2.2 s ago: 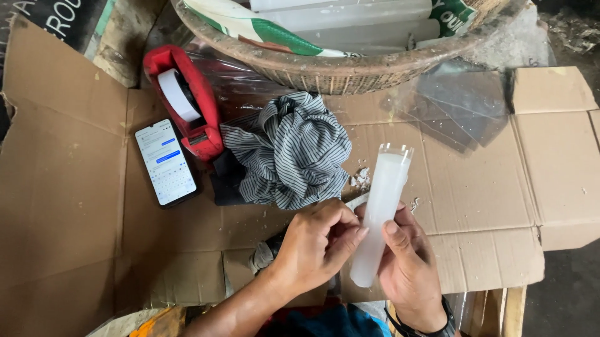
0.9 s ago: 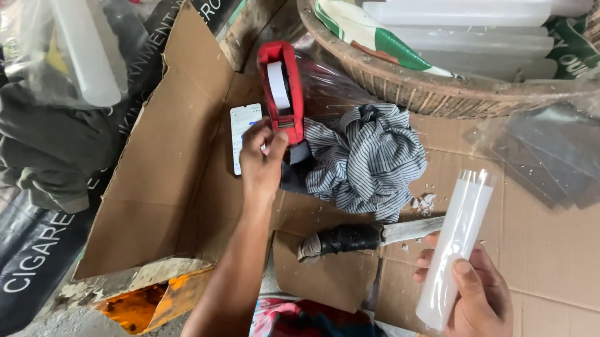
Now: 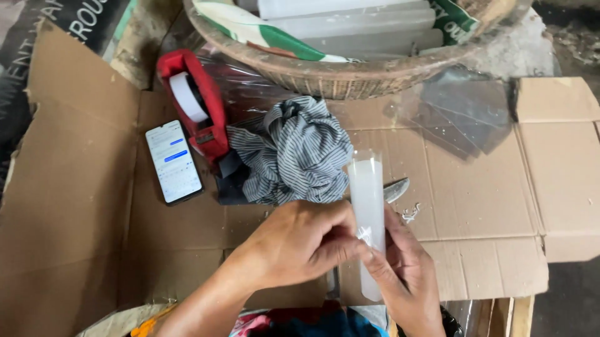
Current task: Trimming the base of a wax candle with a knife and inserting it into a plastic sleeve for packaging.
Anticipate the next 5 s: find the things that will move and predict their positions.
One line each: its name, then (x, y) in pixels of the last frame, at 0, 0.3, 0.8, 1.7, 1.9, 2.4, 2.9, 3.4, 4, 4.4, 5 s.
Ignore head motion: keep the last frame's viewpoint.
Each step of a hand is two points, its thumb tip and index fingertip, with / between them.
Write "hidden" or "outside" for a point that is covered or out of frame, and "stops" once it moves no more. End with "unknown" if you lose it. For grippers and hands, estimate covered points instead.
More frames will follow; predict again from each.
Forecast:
white candle in clear plastic sleeve: (369, 225) (374, 230) (389, 232) (387, 234) (385, 230) (365, 241) (358, 256) (355, 262) (358, 253) (395, 234) (380, 225)
left hand: (364, 246)/(341, 237) (369, 242)/(339, 230) (367, 268)/(365, 235) (194, 128)/(195, 132) (195, 137)/(200, 141) (189, 169)/(188, 173) (336, 223)/(317, 220) (346, 245)/(322, 210) (350, 306)/(365, 228) (182, 133)/(178, 135) (203, 157)/(209, 156)
right hand: (365, 250)/(376, 199) (373, 256)/(374, 206) (407, 238)/(398, 214) (396, 237)/(378, 216) (393, 233)/(374, 214) (378, 244)/(355, 218) (359, 262)/(356, 213) (366, 283)/(341, 236) (369, 267)/(354, 227) (412, 227)/(384, 211) (390, 226)/(364, 228)

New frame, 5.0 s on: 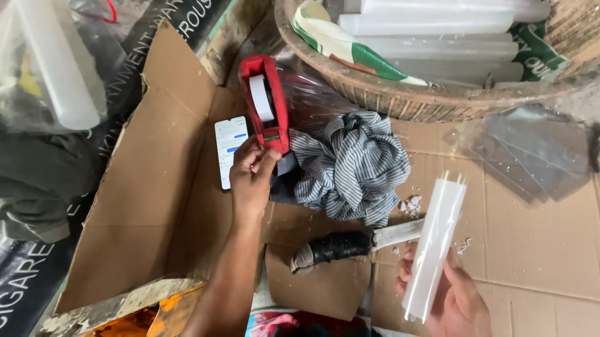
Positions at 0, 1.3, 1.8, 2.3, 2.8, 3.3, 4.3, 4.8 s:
white candle in clear plastic sleeve: (434, 249) (442, 238) (474, 239) (482, 236) (500, 266) (510, 278) (452, 263) (471, 267)
left hand: (273, 152)/(277, 152) (420, 283)/(389, 273) (413, 335)/(427, 291) outside/(452, 276) (266, 152)/(257, 146) (269, 128)/(268, 133) (437, 253)/(445, 257) (476, 259)/(484, 256)
right hand: (446, 252)/(415, 249) (448, 269)/(424, 240) (475, 267)/(455, 225) (476, 267)/(465, 232) (496, 262)/(482, 240) (526, 293)/(517, 240) (467, 266)/(457, 226) (480, 274)/(460, 227)

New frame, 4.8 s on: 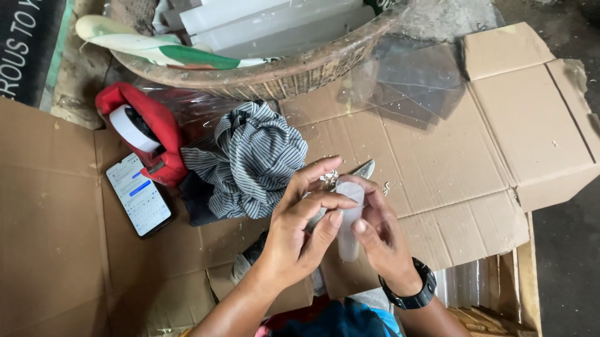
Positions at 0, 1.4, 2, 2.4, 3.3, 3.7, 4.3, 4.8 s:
white candle in clear plastic sleeve: (350, 218) (355, 232) (365, 239) (363, 241) (345, 226) (351, 210) (361, 214) (354, 214)
left hand: (336, 213)/(353, 204) (339, 198)/(343, 208) (358, 272)/(352, 205) (121, 172)/(117, 175) (138, 186)/(142, 185) (331, 240)/(354, 224) (360, 227)/(357, 207) (363, 223)/(353, 202)
right hand: (359, 221)/(344, 181) (357, 247)/(355, 221) (368, 254)/(367, 219) (365, 256)/(359, 225) (356, 237)/(356, 214) (352, 232)/(356, 200) (359, 224)/(354, 208) (359, 228)/(360, 196)

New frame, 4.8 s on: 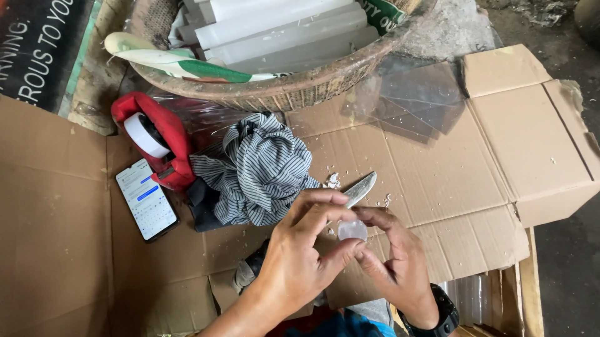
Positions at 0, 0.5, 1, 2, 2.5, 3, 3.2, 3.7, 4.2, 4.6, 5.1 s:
white candle in clear plastic sleeve: (352, 232) (356, 248) (361, 245) (371, 263) (374, 297) (347, 259) (367, 264) (357, 262) (349, 271) (343, 262) (349, 257)
left hand: (360, 242)/(350, 221) (352, 228)/(348, 230) (335, 242)/(344, 232) (355, 304)/(348, 269) (349, 325)/(357, 297) (279, 256)/(271, 238) (131, 182)/(121, 184) (156, 183)/(160, 176) (157, 224)/(156, 230) (314, 260)/(330, 245) (322, 248)/(337, 233)
right hand: (356, 246)/(358, 214) (359, 263)/(369, 238) (367, 259)/(358, 232) (406, 264)/(394, 210) (461, 281)/(438, 279) (351, 296)/(336, 245) (372, 277)/(347, 254) (365, 253)/(348, 217) (351, 252)/(340, 208) (338, 254)/(340, 212) (350, 251)/(333, 222)

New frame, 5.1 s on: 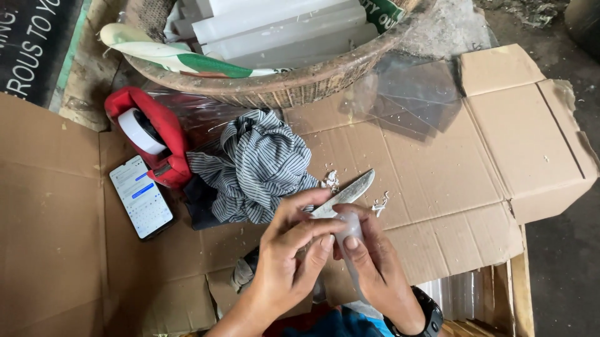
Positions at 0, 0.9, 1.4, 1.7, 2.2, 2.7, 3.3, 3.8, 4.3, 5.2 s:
white candle in clear plastic sleeve: (352, 245) (356, 252) (371, 271) (380, 265) (379, 260) (384, 257) (366, 245) (357, 230) (365, 228) (366, 242)
left hand: (326, 236)/(340, 221) (355, 231)/(349, 234) (362, 238)/(358, 247) (375, 308)/(385, 272) (365, 297)/(359, 231) (144, 165)/(146, 169) (166, 187)/(171, 186) (319, 252)/(334, 237) (350, 244)/(365, 233) (367, 246)/(362, 239)
right hand: (352, 239)/(334, 213) (355, 267)/(368, 238) (365, 281)/(365, 249) (379, 282)/(375, 249) (372, 275)/(372, 240) (384, 265)/(379, 238) (381, 255)/(391, 238) (363, 235)/(372, 216) (365, 250)/(376, 215) (362, 254)/(367, 226)

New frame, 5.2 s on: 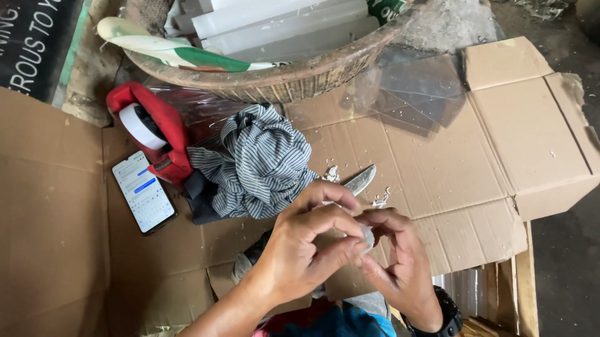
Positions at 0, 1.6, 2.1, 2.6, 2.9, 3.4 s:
white candle in clear plastic sleeve: (363, 239) (372, 258) (398, 294) (397, 282) (387, 273) (453, 301)
left hand: (363, 243)/(358, 236) (376, 317)/(392, 256) (360, 324)/(367, 321) (370, 311)/(377, 288) (366, 293)/(367, 254) (424, 277)/(416, 247)
right hand: (359, 251)/(365, 223) (373, 275)/(366, 238) (470, 283)/(440, 268) (527, 242)/(491, 263) (441, 249)/(408, 252) (480, 328)/(452, 311)

